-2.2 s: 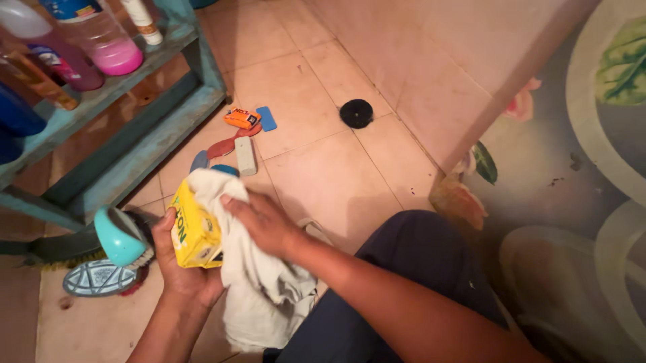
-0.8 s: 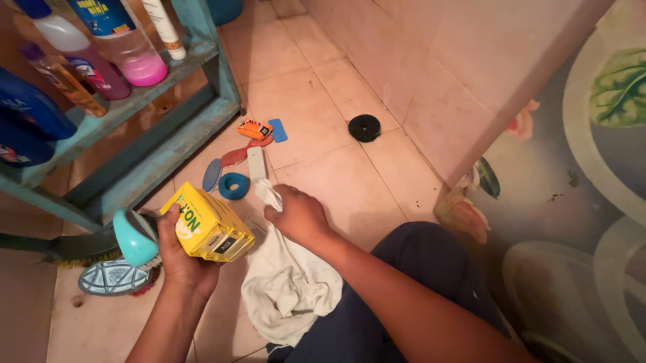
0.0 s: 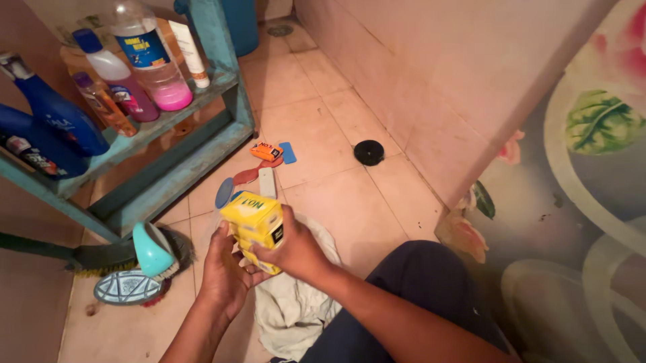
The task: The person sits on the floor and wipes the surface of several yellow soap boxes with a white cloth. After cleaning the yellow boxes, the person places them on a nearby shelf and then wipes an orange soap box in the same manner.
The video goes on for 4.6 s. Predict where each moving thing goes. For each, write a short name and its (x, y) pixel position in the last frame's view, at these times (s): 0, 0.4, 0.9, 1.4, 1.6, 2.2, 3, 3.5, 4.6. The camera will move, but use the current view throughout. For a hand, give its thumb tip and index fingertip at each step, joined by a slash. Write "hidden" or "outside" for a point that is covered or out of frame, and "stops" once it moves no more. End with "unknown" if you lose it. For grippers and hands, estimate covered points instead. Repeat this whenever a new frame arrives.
yellow soap box bundle: (254, 230) (279, 223) (265, 219) (248, 202) (234, 171) (202, 98) (177, 39) outside outside
left hand: (222, 222)/(252, 224) (247, 246)/(255, 231) (278, 257)/(241, 214) (265, 241)/(229, 207) (251, 215)/(214, 169) (224, 161)/(155, 79) (198, 109)/(130, 31) (183, 77)/outside (151, 33)/outside
right hand: (252, 249)/(273, 210) (285, 215)/(280, 207) (275, 209)/(264, 204) (243, 209)/(259, 180) (228, 188)/(245, 151) (188, 129)/(219, 90) (162, 71)/(196, 37) (124, 23)/outside outside

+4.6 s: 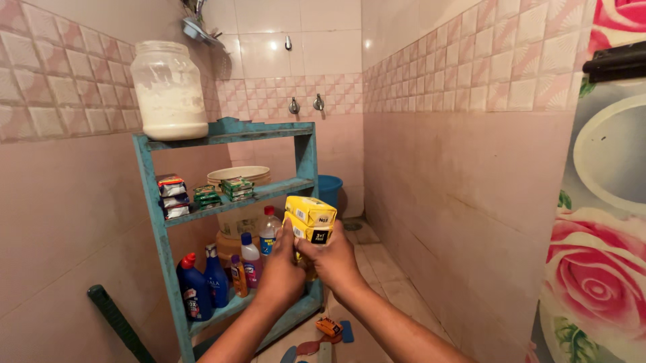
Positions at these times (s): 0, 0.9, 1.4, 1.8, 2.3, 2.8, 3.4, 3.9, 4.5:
yellow soap box bundle: (309, 229) (302, 195) (290, 180) (285, 173) (278, 174) (276, 172) (272, 175) stops
left hand: (306, 259)/(285, 220) (296, 217)/(281, 188) (286, 204)/(271, 178) (282, 193)/(269, 174) (276, 188)/(265, 177) (276, 185)/(261, 173) (281, 193)/(260, 176) (283, 190)/(261, 173) (288, 189)/(271, 174)
right hand: (299, 241)/(314, 226) (293, 206)/(309, 192) (282, 190)/(299, 177) (280, 183)/(294, 170) (275, 182)/(288, 169) (274, 179)/(284, 167) (285, 190)/(284, 180) (284, 184)/(289, 174) (285, 183)/(296, 171)

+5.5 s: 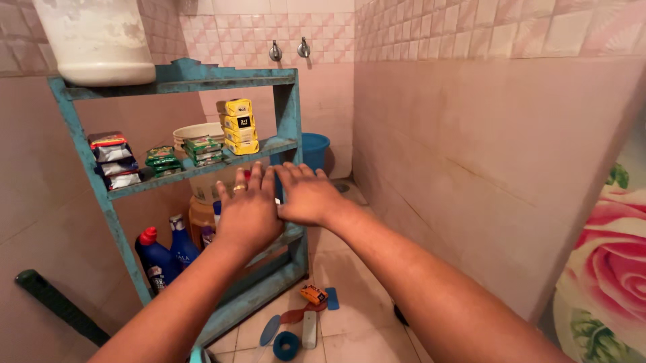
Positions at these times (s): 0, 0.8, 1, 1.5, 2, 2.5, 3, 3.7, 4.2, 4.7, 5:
left hand: (276, 211)/(266, 167) (298, 273)/(286, 229) (304, 283)/(290, 238) (300, 302)/(292, 256) (304, 308)/(290, 270) (300, 308)/(291, 274) (302, 312)/(296, 277) (314, 311)/(306, 279) (314, 310)/(307, 282) (321, 311)/(311, 280) (324, 313)/(315, 281)
right hand: (281, 209)/(279, 166) (297, 269)/(302, 220) (303, 277)/(307, 228) (304, 293)/(308, 247) (301, 308)/(307, 262) (304, 309)/(309, 266) (308, 312)/(312, 272) (318, 311)/(323, 276) (319, 312)/(323, 282) (319, 309)/(321, 284) (319, 306)/(318, 283)

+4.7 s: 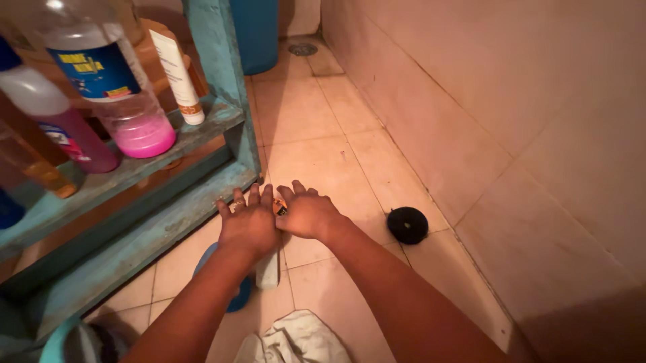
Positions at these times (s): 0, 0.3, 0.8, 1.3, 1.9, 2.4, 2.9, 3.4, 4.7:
white cloth: (295, 341) (295, 341) (295, 341) (295, 341) (295, 341) (295, 341) (295, 341) outside outside
orange soap box: (279, 207) (279, 207) (277, 209) (280, 219) (314, 253) (327, 299) (285, 333) outside hidden
flat blue rectangular piece: hidden hidden hidden hidden hidden hidden (360, 327) outside outside
left hand: (284, 228)/(265, 184) (287, 228)/(271, 184) (276, 226)/(266, 191) (291, 235)/(282, 201) (308, 276)/(318, 233) (318, 296)/(317, 281) (283, 349)/(280, 323) outside/(241, 352) (210, 358)/(253, 343)
right hand: (280, 224)/(281, 187) (280, 219)/(277, 185) (280, 224)/(284, 193) (291, 232)/(286, 202) (330, 261)/(323, 239) (336, 291)/(334, 272) (321, 331)/(329, 311) outside/(330, 337) outside

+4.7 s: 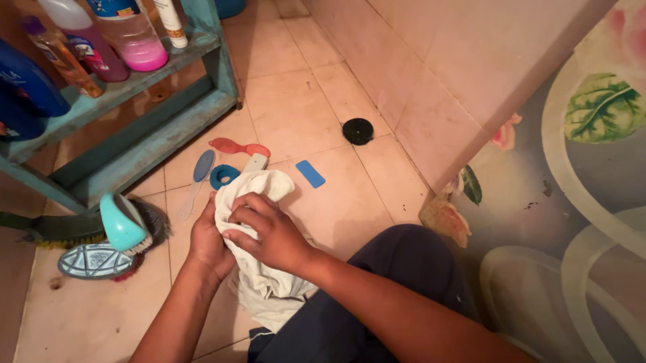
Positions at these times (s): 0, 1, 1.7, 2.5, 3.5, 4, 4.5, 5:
white cloth: (264, 262) (264, 266) (260, 279) (259, 280) (254, 281) (261, 261) (257, 272) (256, 272)
orange soap box: hidden hidden (214, 210) (219, 207) (213, 211) (227, 220) (227, 230) (226, 240)
left hand: (212, 194)/(241, 190) (215, 196)/(243, 192) (195, 197)/(226, 194) (203, 197)/(237, 196) (191, 198)/(224, 197) (224, 196)/(241, 198) (214, 201)/(251, 205) (211, 200)/(241, 202)
right hand: (226, 236)/(233, 223) (238, 233)/(237, 215) (233, 248)/(225, 231) (236, 244)/(225, 229) (232, 246)/(224, 230) (252, 204)/(250, 193) (240, 222)/(237, 208) (242, 229)/(238, 205)

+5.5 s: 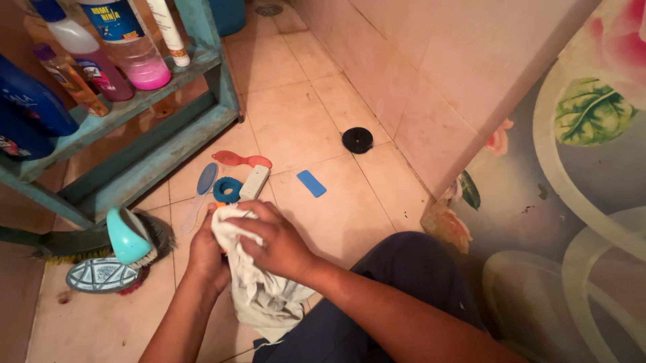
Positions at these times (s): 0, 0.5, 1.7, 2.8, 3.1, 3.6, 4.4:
white cloth: (260, 280) (266, 278) (254, 279) (257, 275) (265, 271) (256, 279) (280, 271)
orange soap box: (216, 210) (227, 239) (208, 216) (225, 230) (230, 234) (213, 206) (237, 233)
left hand: (210, 206)/(240, 206) (213, 210)/(240, 207) (209, 211)/(224, 208) (211, 210)/(241, 208) (220, 208)/(245, 206) (202, 211)/(226, 209) (249, 235)/(243, 214)
right hand: (245, 239)/(230, 219) (245, 234)/(237, 210) (238, 240)/(227, 216) (243, 228)/(236, 206) (249, 221)/(246, 200) (239, 234)/(229, 214) (261, 222)/(243, 202)

